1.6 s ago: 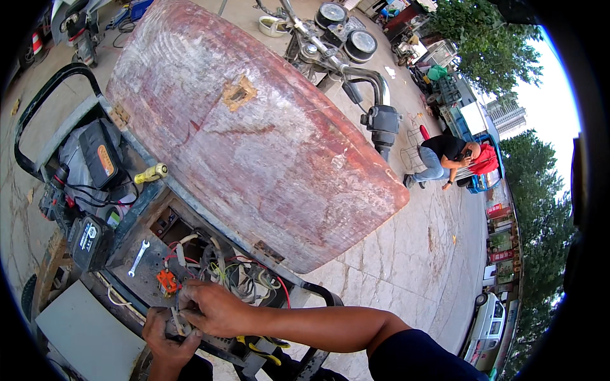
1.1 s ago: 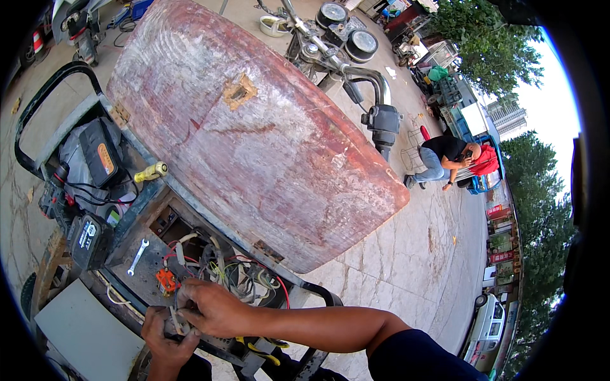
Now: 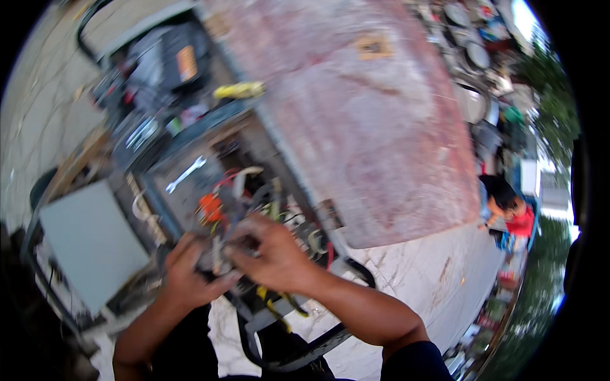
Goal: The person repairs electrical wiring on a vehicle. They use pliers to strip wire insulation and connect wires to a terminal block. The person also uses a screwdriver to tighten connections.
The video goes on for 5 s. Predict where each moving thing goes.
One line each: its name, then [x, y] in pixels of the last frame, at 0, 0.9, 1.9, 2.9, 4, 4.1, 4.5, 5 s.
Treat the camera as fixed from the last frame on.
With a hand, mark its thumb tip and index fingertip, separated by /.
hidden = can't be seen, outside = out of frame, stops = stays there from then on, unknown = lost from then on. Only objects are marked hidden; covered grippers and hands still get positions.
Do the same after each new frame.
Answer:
dusty gray contactor block: [213, 255] [225, 262] stops
left hand: [237, 275]/[216, 244] [243, 281]/[217, 247] stops
right hand: [229, 251]/[233, 241] [235, 257]/[238, 250] [237, 257]/[240, 251] [235, 258]/[234, 251] [234, 259]/[232, 248] [233, 257]/[230, 246] [234, 261]/[236, 250] [237, 261]/[235, 251]

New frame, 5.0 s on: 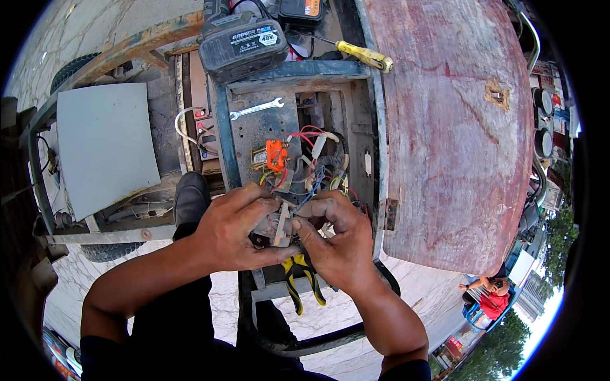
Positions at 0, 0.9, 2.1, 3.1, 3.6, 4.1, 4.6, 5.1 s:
dusty gray contactor block: [277, 225] [278, 226] [279, 224] [278, 225] [277, 229] [273, 228] [272, 240] [281, 258]
blue wire with ring terminal: [306, 198] [305, 199] [305, 200] [310, 209] [310, 207] [338, 190] [353, 181] [360, 177]
left hand: [287, 253]/[278, 206] [286, 254]/[276, 206] [287, 253]/[277, 207] [288, 254]/[275, 207] [285, 257]/[275, 211] [278, 256]/[268, 210] [274, 264]/[273, 220] [269, 277]/[285, 244]
right hand: [296, 225]/[300, 214] [299, 224]/[302, 213] [294, 229]/[302, 215] [326, 219]/[327, 212] [321, 216]/[313, 200] [346, 198]/[346, 190] [363, 186]/[361, 178] [366, 187]/[365, 177]

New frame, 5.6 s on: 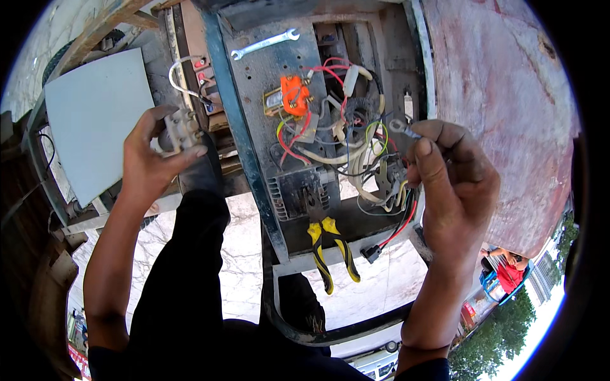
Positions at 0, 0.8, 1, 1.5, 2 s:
dusty gray contactor block: [180, 131] [149, 147] [128, 201] [136, 218] [136, 216]
blue wire with ring terminal: [407, 131] [407, 134] [419, 139] [405, 139] [402, 146]
left hand: [198, 154]/[177, 112] [167, 159]/[145, 134] [143, 204]/[122, 192] [147, 213]/[135, 219] [148, 210]/[130, 212]
right hand: [419, 142]/[417, 126] [417, 143]/[411, 132] [425, 147]/[418, 140] [412, 148]/[406, 145] [407, 154]/[401, 147]

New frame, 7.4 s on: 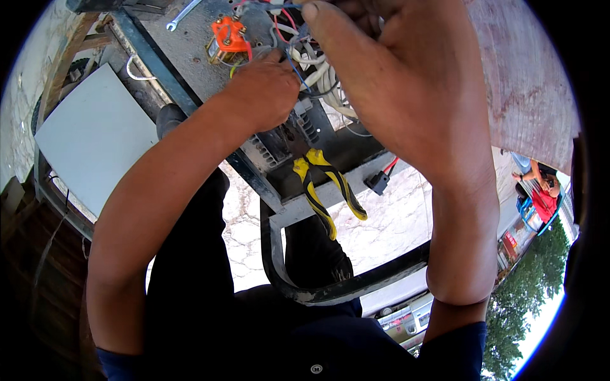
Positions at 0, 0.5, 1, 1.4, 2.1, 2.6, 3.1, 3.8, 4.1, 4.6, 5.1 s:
blue wire with ring terminal: hidden hidden hidden [296, 33] [290, 36] [306, 34] [304, 39] [285, 58] [282, 55] [309, 30] [303, 25]
left hand: [285, 92]/[291, 81] [274, 103]/[284, 86] [151, 185]/[178, 111] [180, 110]/[188, 74] [187, 108]/[195, 72] [143, 98]/[140, 107] [226, 92]/[212, 83] [276, 104]/[260, 84] [238, 111]/[228, 93] [188, 81]/[185, 76] [189, 74]/[189, 66]

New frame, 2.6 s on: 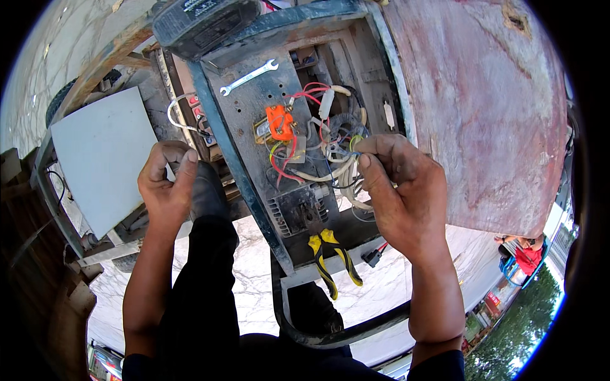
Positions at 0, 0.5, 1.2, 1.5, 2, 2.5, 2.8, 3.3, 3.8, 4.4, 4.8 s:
orange-topped contactor: [277, 124] [277, 124] [277, 124] [277, 124] [277, 124] [277, 124] [277, 124] [281, 124] [283, 124] [289, 132] [294, 143]
blue wire with ring terminal: [353, 154] [351, 159] [334, 168] [332, 165] [357, 154] [356, 154] [368, 151] [376, 134] [384, 130] [395, 127] [376, 132]
left hand: [194, 155]/[189, 162] [288, 185]/[279, 175] [320, 200]/[315, 187] [295, 203]/[292, 189] [225, 145]/[223, 139] [229, 139]/[230, 131] [192, 137]/[191, 134] [251, 129]/[253, 112] [267, 146]/[256, 121] [282, 156]/[274, 114] [287, 169]/[281, 127]
right hand: [364, 161]/[360, 155] [360, 163]/[357, 156] [329, 187]/[332, 181] [330, 184]/[328, 179] [357, 174]/[355, 162] [360, 168]/[357, 165] [365, 169]/[367, 161] [372, 155]/[376, 159] [381, 148]/[386, 154] [391, 141]/[394, 147] [376, 146]/[374, 145]

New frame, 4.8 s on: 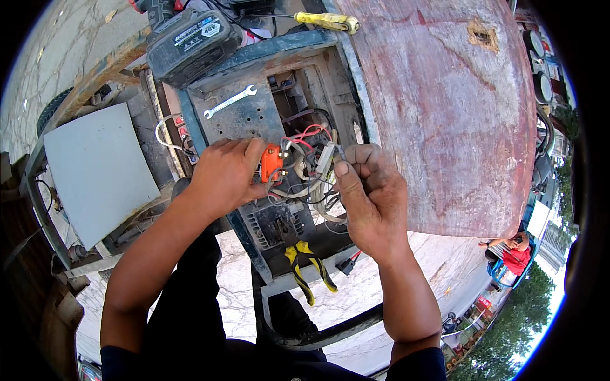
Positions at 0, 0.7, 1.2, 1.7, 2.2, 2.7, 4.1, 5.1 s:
blue wire with ring terminal: [340, 152] [314, 126] [312, 137] [296, 132] [296, 131] [290, 142] [289, 133] [288, 139]
left hand: [264, 186]/[259, 148] [256, 178]/[262, 143] [256, 173]/[260, 121] [254, 171]/[258, 116] [256, 171]/[261, 116] [256, 174]/[263, 120] [256, 173]/[263, 148] [256, 175]/[261, 150]
right hand: [340, 165]/[338, 164] [332, 144]/[326, 126] [325, 144]/[323, 141] [305, 144]/[301, 135] [306, 143]/[302, 134] [306, 146]/[302, 139] [292, 128]/[289, 134] [300, 142]/[295, 132]

